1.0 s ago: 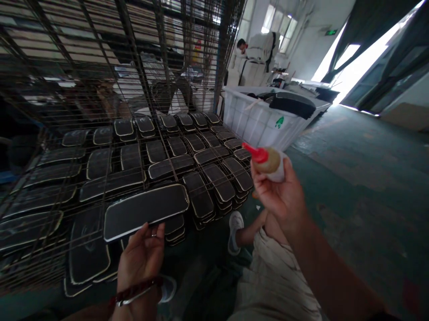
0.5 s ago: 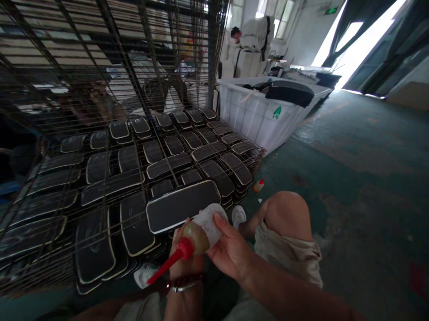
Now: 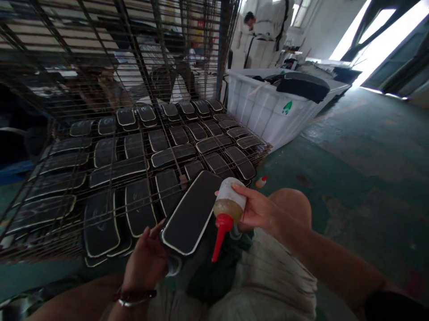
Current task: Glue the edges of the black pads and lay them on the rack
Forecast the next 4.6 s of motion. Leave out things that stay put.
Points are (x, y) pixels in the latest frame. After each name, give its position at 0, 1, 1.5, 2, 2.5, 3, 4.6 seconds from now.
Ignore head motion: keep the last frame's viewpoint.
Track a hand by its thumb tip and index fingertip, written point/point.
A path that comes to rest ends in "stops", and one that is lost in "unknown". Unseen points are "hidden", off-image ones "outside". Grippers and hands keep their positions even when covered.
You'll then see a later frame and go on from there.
glue bottle with red nozzle: (229, 203) (258, 154) (258, 156) (248, 172) (242, 191) (239, 212) (220, 168)
black pad with white edging: (192, 212) hidden hidden (188, 223) (186, 224) (180, 224) (184, 213)
right hand: (228, 187)/(221, 189) (265, 142)/(259, 140) (266, 146)/(261, 146) (256, 162)/(255, 161) (245, 185)/(245, 174) (244, 216)/(240, 185) (223, 168)/(229, 156)

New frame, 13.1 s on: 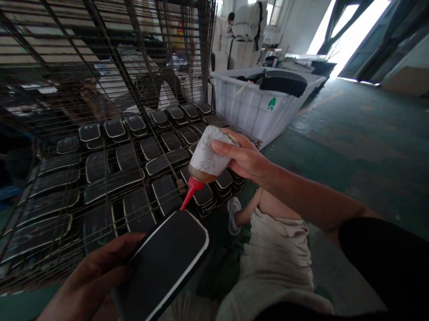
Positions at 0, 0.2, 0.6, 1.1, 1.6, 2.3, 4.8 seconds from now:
glue bottle with red nozzle: (209, 156) (208, 156) (213, 158) (218, 156) (215, 161) (209, 189) (222, 131)
black pad with white edging: (163, 266) (161, 263) (157, 257) (155, 240) (162, 233) (158, 233) (137, 219)
right hand: (209, 144)/(210, 142) (208, 146)/(207, 142) (212, 147)/(211, 142) (220, 142)/(220, 145) (217, 150)/(220, 151) (212, 184)/(210, 168) (232, 118)/(222, 124)

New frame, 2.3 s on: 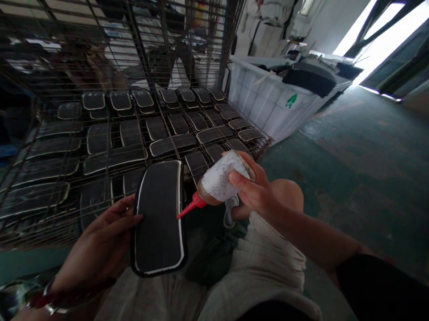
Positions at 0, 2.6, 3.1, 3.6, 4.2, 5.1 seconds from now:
glue bottle with red nozzle: (222, 179) (245, 117) (224, 197) (202, 210) (228, 195) (252, 143)
black pad with white edging: (159, 217) (137, 198) (154, 187) (179, 187) (188, 199) hidden
left hand: (152, 216)/(149, 194) (140, 212)/(125, 209) (161, 197)/(153, 196) (187, 200)/(188, 197) (152, 203)/(162, 201) unknown
right hand: (228, 174)/(225, 157) (262, 103)/(247, 110) (234, 181)/(223, 183) (217, 193)/(203, 195) (227, 180)/(220, 179) (260, 131)/(253, 131)

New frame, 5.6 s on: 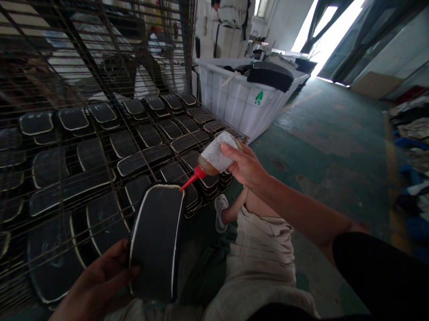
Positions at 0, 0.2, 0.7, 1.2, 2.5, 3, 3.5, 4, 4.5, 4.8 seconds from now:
glue bottle with red nozzle: (217, 155) (217, 158) (213, 176) (209, 198) (197, 196) (183, 193) (185, 183) (186, 183) (174, 187) (163, 158)
black pad with white edging: hidden (156, 240) (156, 241) (152, 245) (144, 236) (159, 239) (150, 239) (131, 213) (137, 215) (136, 218)
right hand: (221, 144)/(220, 144) (220, 147)/(221, 147) (215, 165)/(217, 161) (211, 193)/(212, 174) (200, 185)/(198, 184) (183, 194)/(189, 170) (183, 184)/(187, 163) (188, 168)/(176, 174) (173, 172)/(166, 180) (169, 144)/(173, 147)

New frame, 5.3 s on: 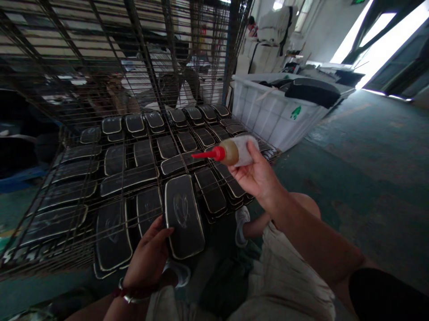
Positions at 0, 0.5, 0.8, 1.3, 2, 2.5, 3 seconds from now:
glue bottle with red nozzle: (236, 152) (227, 197) (230, 180) (280, 138) (230, 201) (226, 198) (210, 174)
black pad with white edging: (184, 216) (188, 225) (194, 230) (187, 226) (200, 227) (198, 222) (147, 201)
left hand: (179, 227)/(175, 214) (183, 233)/(180, 221) (191, 240)/(187, 224) (184, 238)/(178, 224) (195, 233)/(192, 222) (197, 251)/(186, 231) (142, 229)/(127, 218)
right hand: (245, 138)/(239, 143) (234, 182)/(231, 187) (233, 177)/(237, 165) (287, 136)/(273, 130) (234, 196)/(217, 201) (228, 193)/(215, 196) (214, 170)/(196, 170)

